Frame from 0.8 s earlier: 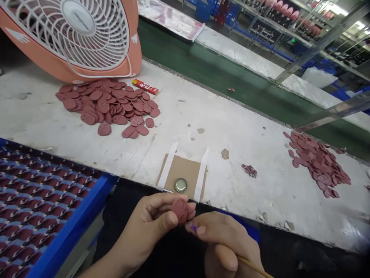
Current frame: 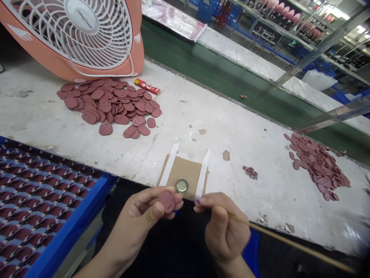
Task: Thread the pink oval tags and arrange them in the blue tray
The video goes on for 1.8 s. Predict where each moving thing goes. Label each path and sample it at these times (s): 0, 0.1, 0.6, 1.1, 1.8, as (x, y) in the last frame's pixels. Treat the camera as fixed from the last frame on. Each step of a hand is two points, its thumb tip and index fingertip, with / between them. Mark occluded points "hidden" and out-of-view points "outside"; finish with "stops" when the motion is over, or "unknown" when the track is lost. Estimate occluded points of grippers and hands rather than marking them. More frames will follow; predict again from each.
pink oval tag: (166, 202) (153, 195) (152, 193) (170, 207) (167, 203)
long wooden stick with purple needle tip: (269, 233) (256, 214) (245, 204) (256, 249) (259, 230)
left hand: (168, 200)/(173, 192) (153, 192)/(159, 185) (153, 193)/(158, 186) (173, 204)/(176, 197) (169, 200)/(173, 194)
right hand: (217, 210)/(200, 206) (204, 192)/(193, 194) (201, 191)/(190, 195) (215, 234)/(195, 225) (216, 210)/(196, 207)

